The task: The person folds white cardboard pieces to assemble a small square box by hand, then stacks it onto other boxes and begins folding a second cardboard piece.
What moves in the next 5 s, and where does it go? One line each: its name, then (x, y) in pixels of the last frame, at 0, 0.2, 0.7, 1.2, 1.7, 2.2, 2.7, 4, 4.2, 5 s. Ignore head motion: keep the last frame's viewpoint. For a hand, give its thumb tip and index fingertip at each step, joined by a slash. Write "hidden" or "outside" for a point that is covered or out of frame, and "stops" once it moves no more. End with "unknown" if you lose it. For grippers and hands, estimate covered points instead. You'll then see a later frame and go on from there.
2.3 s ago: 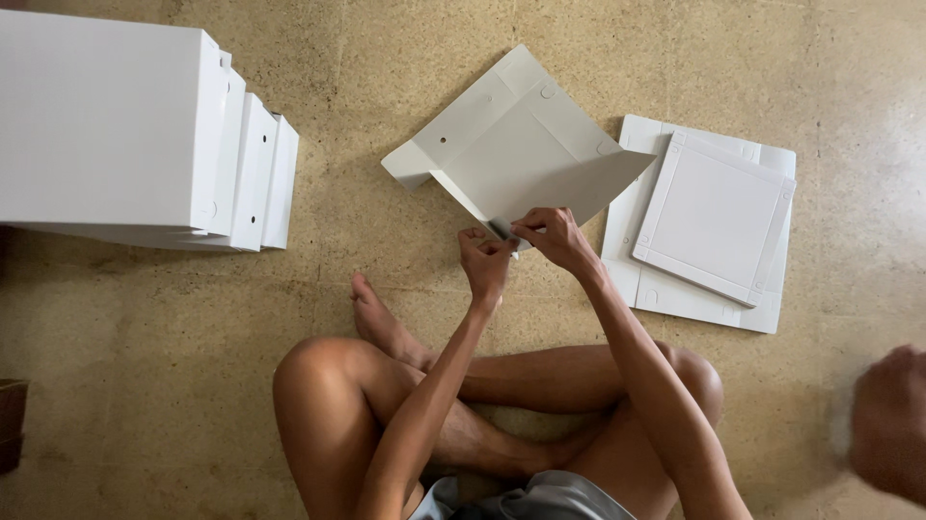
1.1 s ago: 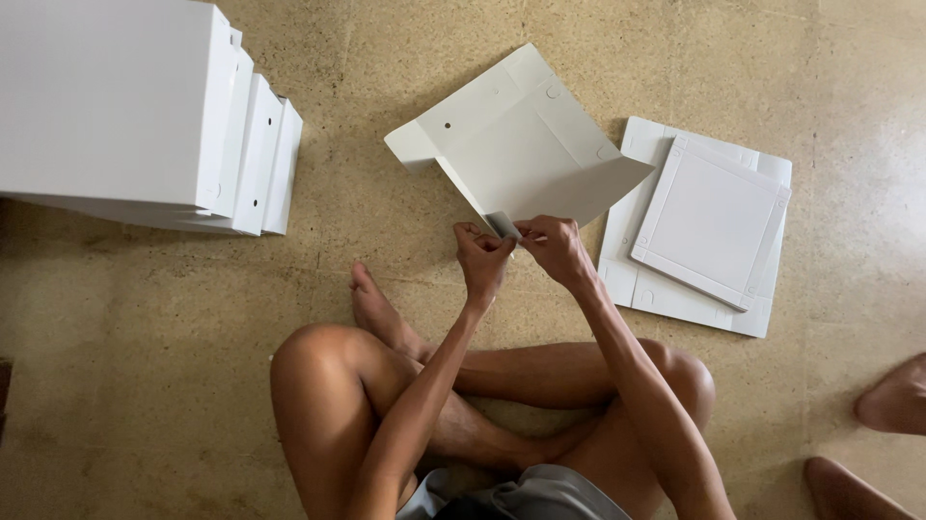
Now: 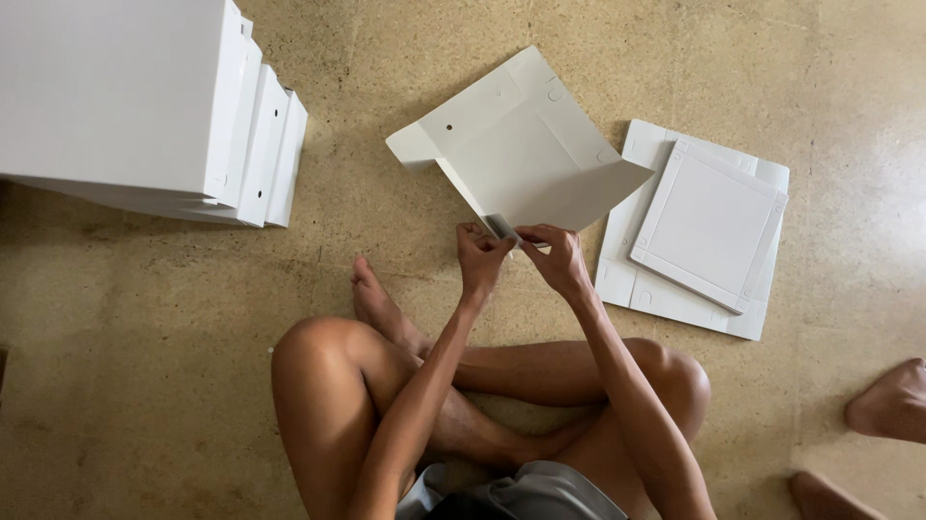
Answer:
white cardboard box blank with grey inside: (521, 149) (519, 148) (519, 147) (521, 151) (522, 155) (522, 161) (518, 165) (514, 178) stops
left hand: (512, 243)/(482, 232) (509, 242)/(481, 231) (508, 241)/(483, 229) (505, 246)/(494, 232) (489, 243)/(488, 211) (501, 247)/(508, 239) (507, 267)/(516, 253) (514, 273)/(513, 264) (514, 276)/(510, 268) (520, 277)/(522, 264)
right hand: (522, 244)/(515, 229) (518, 244)/(510, 230) (517, 244)/(509, 227) (519, 237)/(510, 224) (515, 231)/(516, 236) (514, 240)/(520, 247) (522, 250)/(527, 256) (515, 257)/(522, 262) stops

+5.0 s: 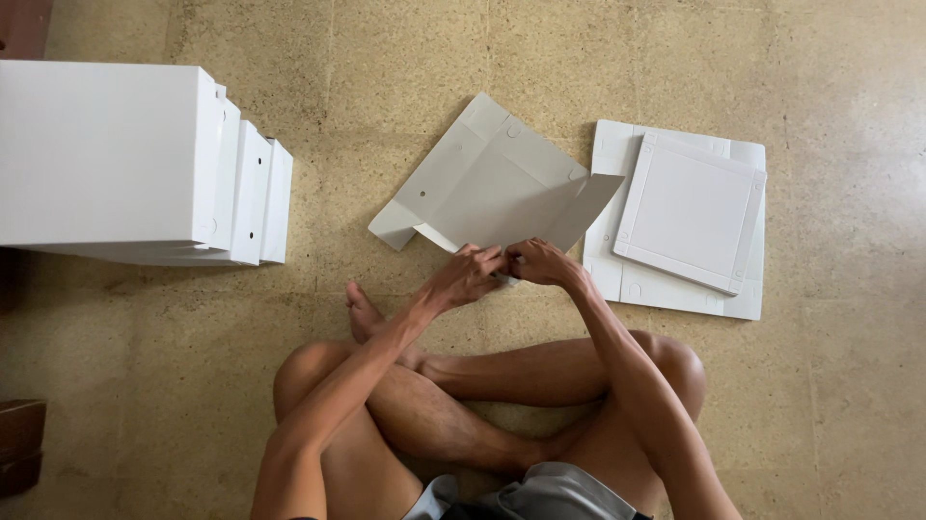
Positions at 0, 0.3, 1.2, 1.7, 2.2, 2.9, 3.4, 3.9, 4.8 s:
white cardboard box blank with grey inside: (492, 195) (490, 194) (492, 196) (493, 199) (493, 214) (507, 208) stops
left hand: (505, 285)/(506, 273) (500, 285)/(497, 280) (503, 280)/(496, 282) (502, 279)/(494, 279) (494, 299)/(492, 286) (401, 289)/(410, 261) (425, 240)/(419, 247) (484, 257)/(465, 258) (478, 265)/(476, 269)
right hand: (508, 267)/(514, 273) (502, 265)/(508, 273) (503, 288)/(510, 276) (506, 285)/(506, 280) (520, 299)/(518, 299) (469, 290)/(467, 269) (479, 261)/(476, 262) (472, 291)/(467, 288) (478, 286)/(483, 290)

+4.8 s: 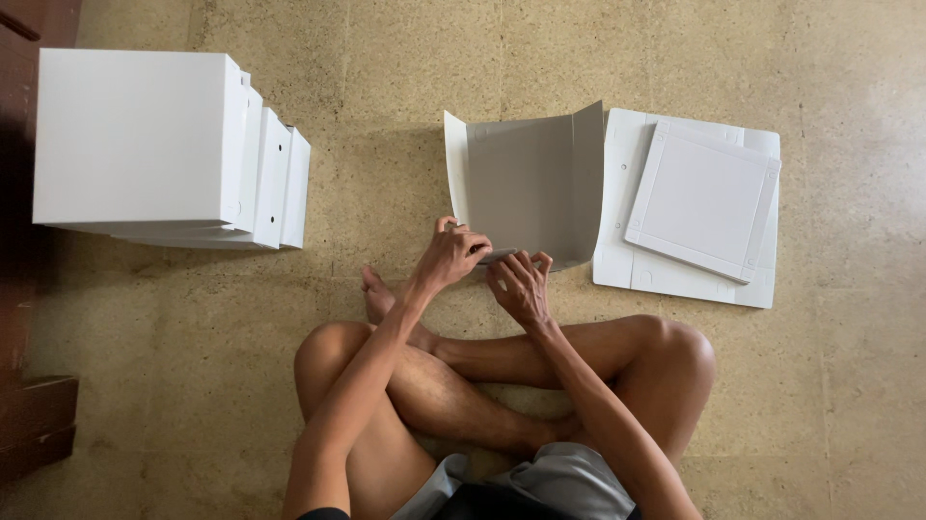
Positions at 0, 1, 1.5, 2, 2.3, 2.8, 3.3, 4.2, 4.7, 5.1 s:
white cardboard box blank with grey inside: (522, 189) (499, 187) stops
left hand: (490, 247)/(488, 252) (487, 246)/(477, 258) (486, 253)/(484, 258) (485, 253)/(486, 260) (487, 258)/(486, 267) (487, 253)/(485, 262) (486, 258)/(483, 265) (485, 273)/(491, 266) (492, 277)/(494, 264) (485, 262)/(489, 265)

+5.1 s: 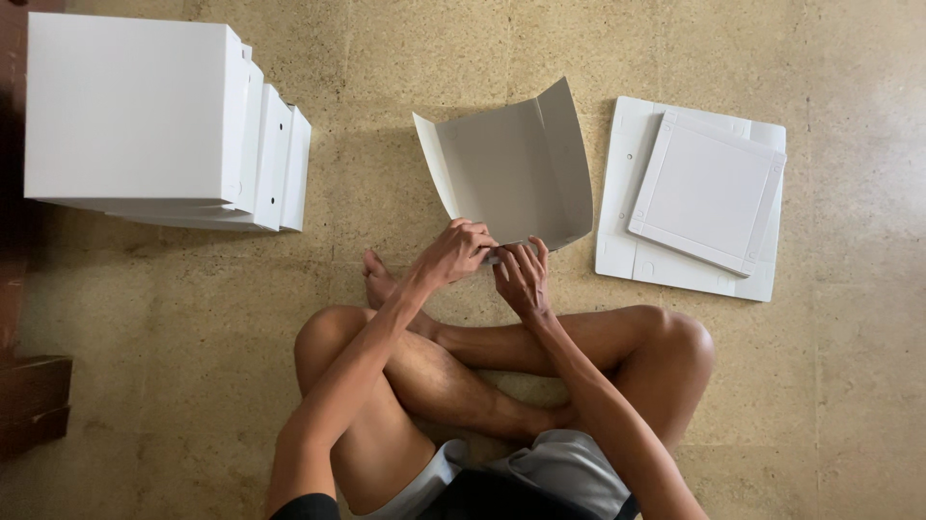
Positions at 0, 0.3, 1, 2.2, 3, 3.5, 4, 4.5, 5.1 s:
white cardboard box blank with grey inside: (502, 175) (501, 175) (506, 173) (512, 164) (511, 162) (511, 162) (514, 173) (522, 194) (505, 219)
left hand: (489, 249)/(492, 252) (489, 249)/(498, 251) (498, 262)/(491, 253) (491, 260)/(492, 232) (492, 245)/(497, 243) (488, 246)/(492, 245) (489, 250)/(486, 253) (464, 187)/(420, 150) (446, 190)/(424, 145)
right hand: (497, 253)/(495, 252) (500, 253)/(499, 251) (499, 252)/(510, 234) (482, 234)/(483, 237) (489, 231)/(492, 237) (501, 225)/(496, 224) (506, 253)/(502, 254) (586, 177)/(610, 154) (566, 211)/(580, 171)

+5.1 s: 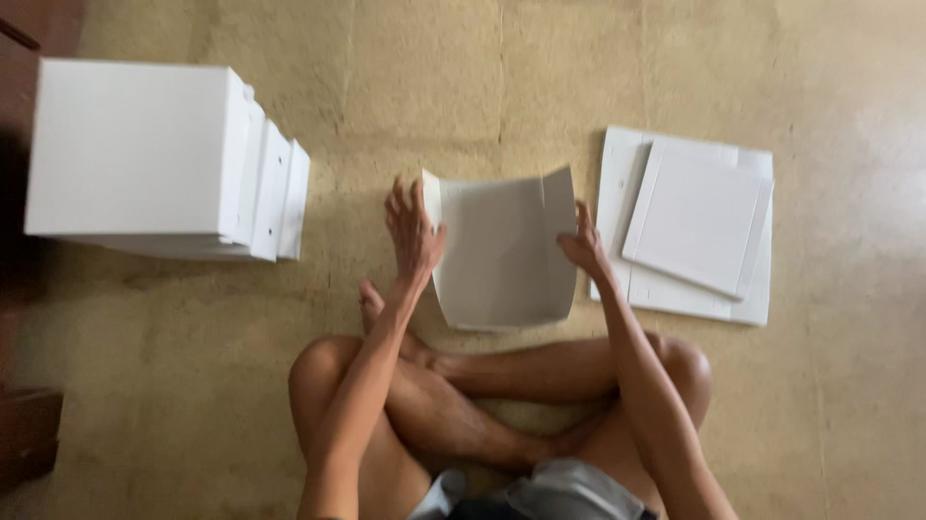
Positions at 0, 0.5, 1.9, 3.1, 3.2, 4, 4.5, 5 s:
white cardboard box blank with grey inside: (499, 250) (500, 253) (500, 257) (509, 279) stops
left hand: (441, 222)/(419, 179) (459, 223)/(461, 169) (468, 243)/(461, 192) (498, 225)/(498, 201) (497, 211)/(501, 202) (542, 232)/(529, 213) (501, 227)/(515, 205) (498, 235)/(507, 208)
right hand: (560, 241)/(572, 202) (560, 214)/(571, 196) (571, 222)/(573, 197) (549, 219)/(534, 221) (554, 225)/(533, 217) (552, 229)/(539, 227) (581, 215)/(585, 208) (555, 212)/(577, 204)

